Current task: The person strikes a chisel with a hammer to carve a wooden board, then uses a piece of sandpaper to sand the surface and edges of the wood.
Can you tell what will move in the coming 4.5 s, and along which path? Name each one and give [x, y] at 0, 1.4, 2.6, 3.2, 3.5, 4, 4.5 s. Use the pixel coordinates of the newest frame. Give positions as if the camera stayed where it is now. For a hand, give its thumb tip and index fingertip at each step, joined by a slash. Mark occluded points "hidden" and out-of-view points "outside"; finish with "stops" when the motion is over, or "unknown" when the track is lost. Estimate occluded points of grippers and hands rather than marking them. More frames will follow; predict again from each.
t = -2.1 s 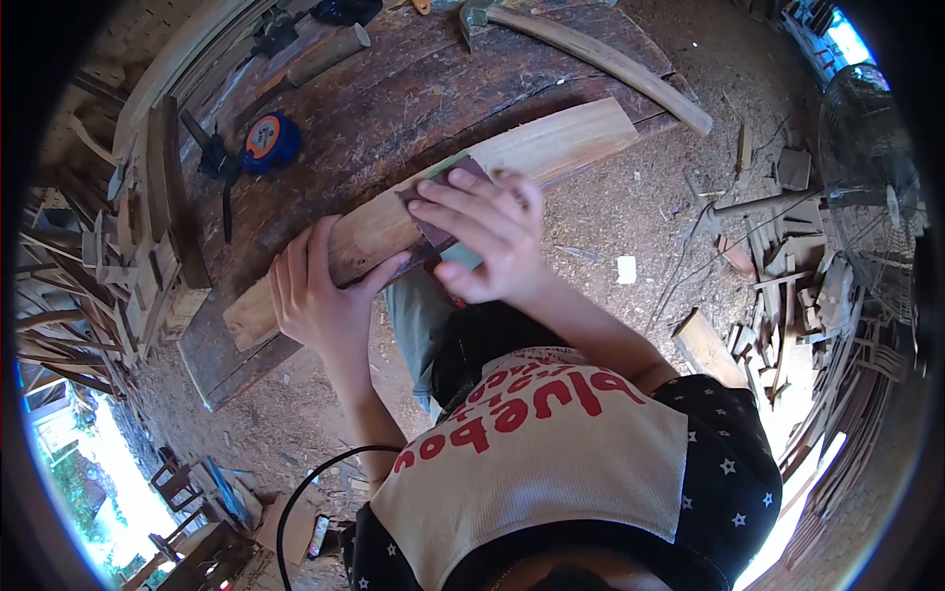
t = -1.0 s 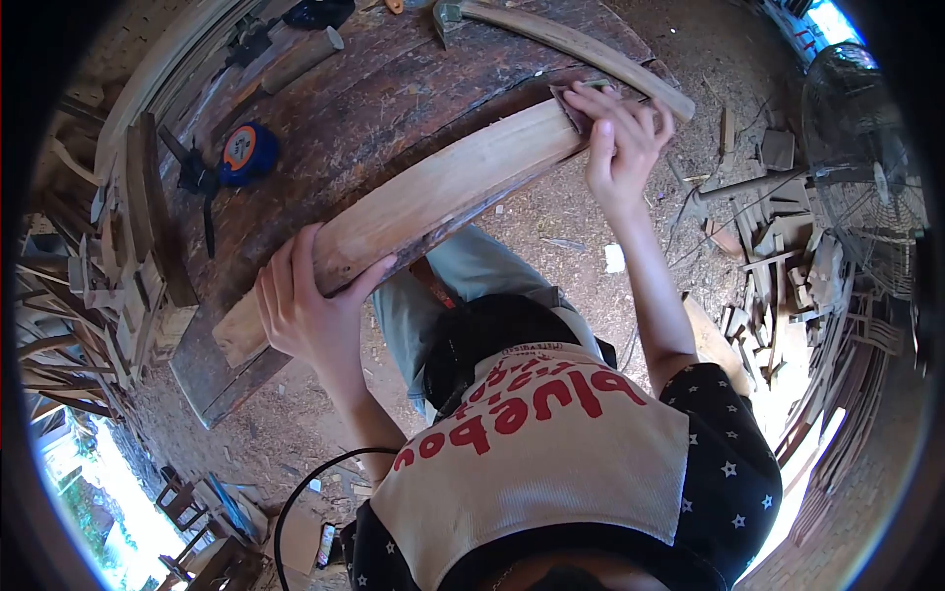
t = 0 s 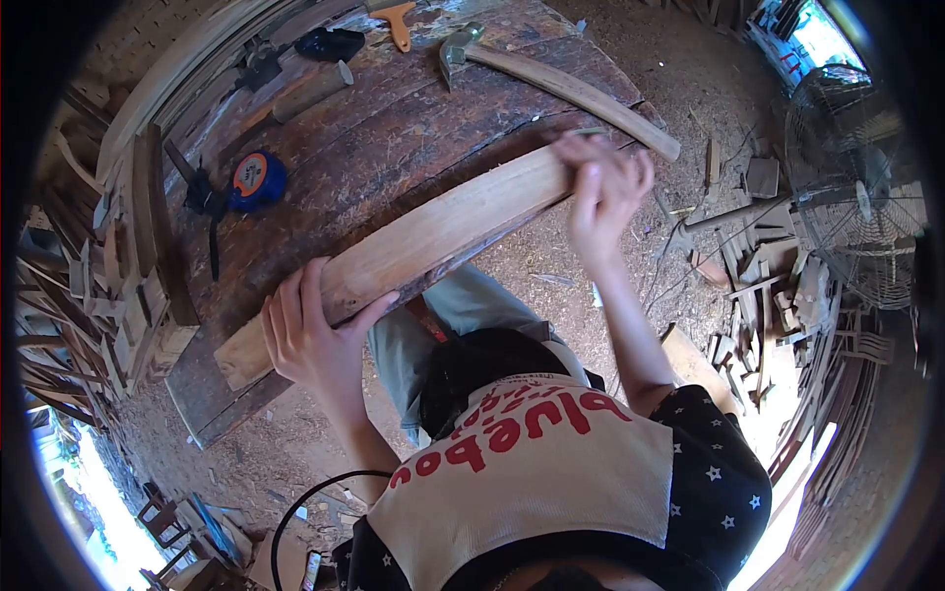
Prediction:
piece of brown sandpaper: [582, 149] [533, 160] [463, 206] [561, 166] [437, 239] [443, 240] [445, 246]
left hand: [385, 290]/[319, 260] [390, 293]/[317, 268] [384, 299]/[318, 273] [382, 300]/[310, 276] stops
right hand: [587, 162]/[561, 151] [548, 175]/[515, 167] [474, 237]/[447, 223] [559, 189]/[543, 161] [437, 281]/[422, 246] [440, 280]/[436, 250] [441, 284]/[438, 244]

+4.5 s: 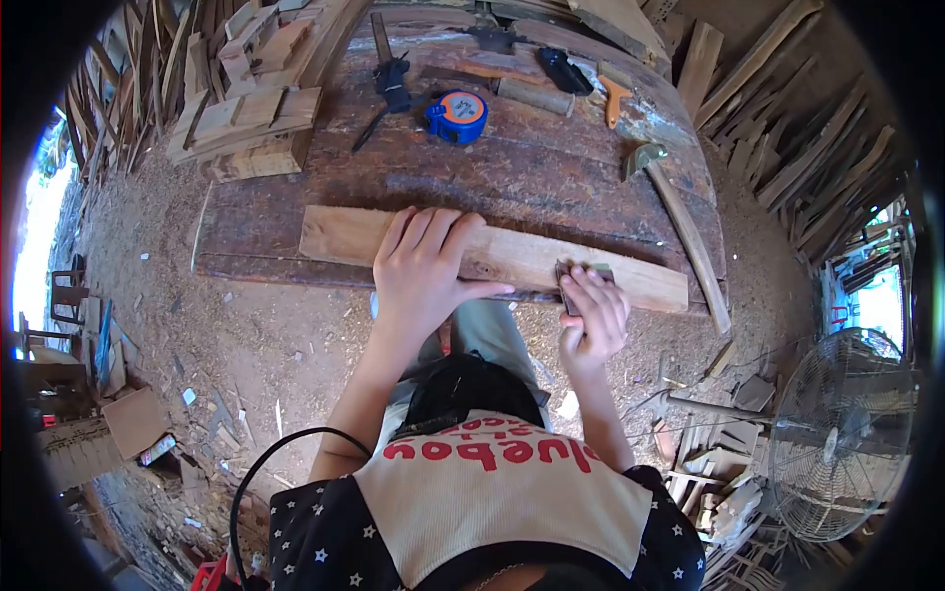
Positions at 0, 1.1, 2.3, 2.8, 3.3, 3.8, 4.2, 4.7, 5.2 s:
piece of brown sandpaper: [585, 284] [621, 275] [606, 263] [596, 269] [590, 271] [581, 275] hidden hidden hidden
right hand: [570, 307]/[574, 279] [613, 293]/[603, 266] [592, 281]/[577, 268] [590, 286]/[577, 274] [573, 290]/[565, 277] [547, 302]/[549, 281] [560, 294]/[557, 273] [564, 293]/[560, 277] [538, 294]/[540, 274]

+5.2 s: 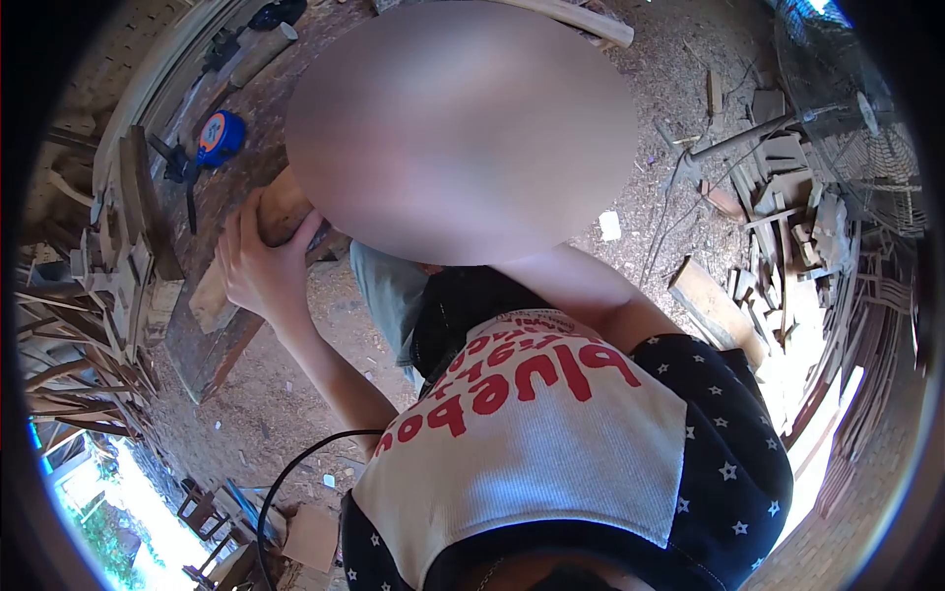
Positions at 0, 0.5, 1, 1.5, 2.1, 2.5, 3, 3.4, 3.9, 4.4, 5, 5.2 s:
piece of brown sandpaper: hidden hidden [375, 121] [375, 109] [405, 86] [401, 85] [310, 180] [229, 261] [217, 277] [213, 285] [197, 307] [294, 170]
left hand: [321, 202]/[260, 193] [319, 209]/[261, 192] [316, 219]/[256, 197] [326, 200]/[266, 176] [426, 127]/[396, 85] [429, 101]/[427, 67] [354, 176]/[312, 159] [251, 265]/[246, 242] [225, 284]/[226, 260] [244, 281]/[230, 277] [228, 305]/[208, 291] [355, 173]/[321, 149]
right hand: [325, 191]/[321, 174] [338, 185]/[327, 160] [372, 170]/[368, 147] [356, 153]/[358, 133] [397, 84]/[400, 48] [440, 53]/[446, 52] [432, 53]/[439, 64] [438, 45]/[428, 62] [427, 61]/[417, 65] [432, 51]/[418, 61] stops

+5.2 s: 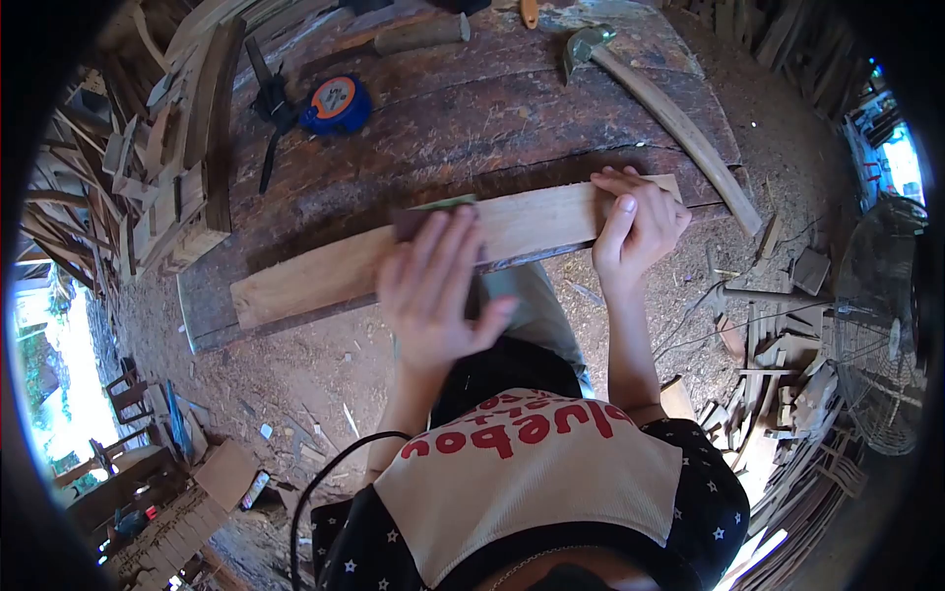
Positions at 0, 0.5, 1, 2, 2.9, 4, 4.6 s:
piece of brown sandpaper: [436, 233] [440, 243] [343, 261] [290, 291] [263, 294] [291, 299] [481, 251]
left hand: [505, 285]/[471, 222] [486, 285]/[481, 239] [382, 297]/[373, 258] [312, 319]/[319, 273] [261, 323]/[267, 285] [285, 305]/[285, 272] [487, 302]/[497, 256]

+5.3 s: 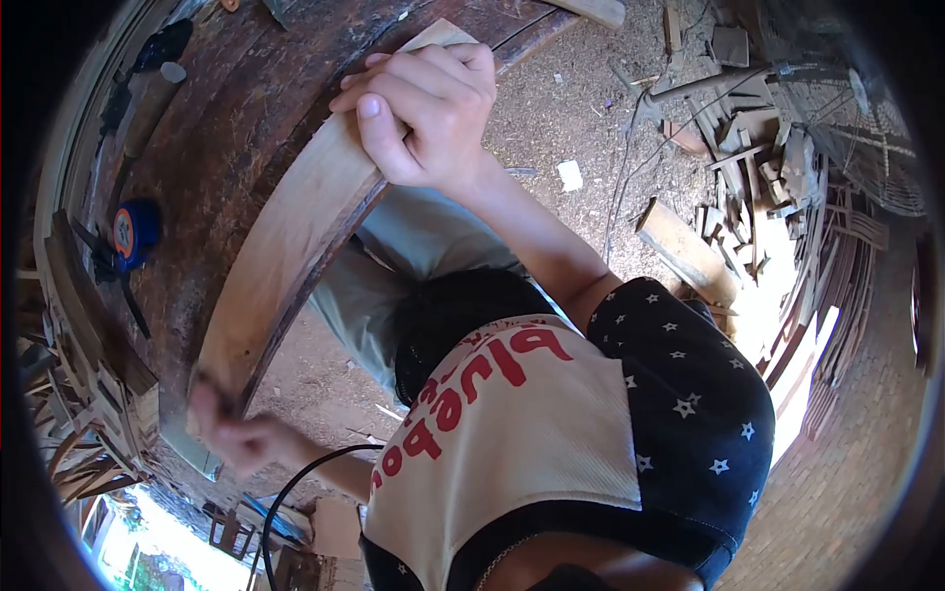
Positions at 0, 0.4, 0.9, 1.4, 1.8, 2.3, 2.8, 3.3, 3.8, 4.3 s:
piece of brown sandpaper: [213, 393] [234, 327] [225, 346] [229, 350] [260, 304] [262, 276] [261, 289] [240, 306] [249, 303] [205, 371]
left hand: [218, 430]/[206, 388] [245, 367]/[235, 312] [239, 383]/[227, 333] [236, 398]/[222, 341] [276, 384]/[261, 305] [299, 292]/[275, 248] [272, 372]/[259, 290] [247, 378]/[229, 302] [256, 373]/[240, 297] [223, 423]/[209, 356]
right hand: [355, 101]/[361, 104] [358, 101]/[359, 105] [360, 99]/[359, 106] [355, 100]/[358, 109] [356, 101]/[356, 107] [354, 101]/[356, 108] [354, 102]/[354, 109] [353, 102]/[355, 110] [356, 101]/[353, 106] [354, 101]/[342, 110]

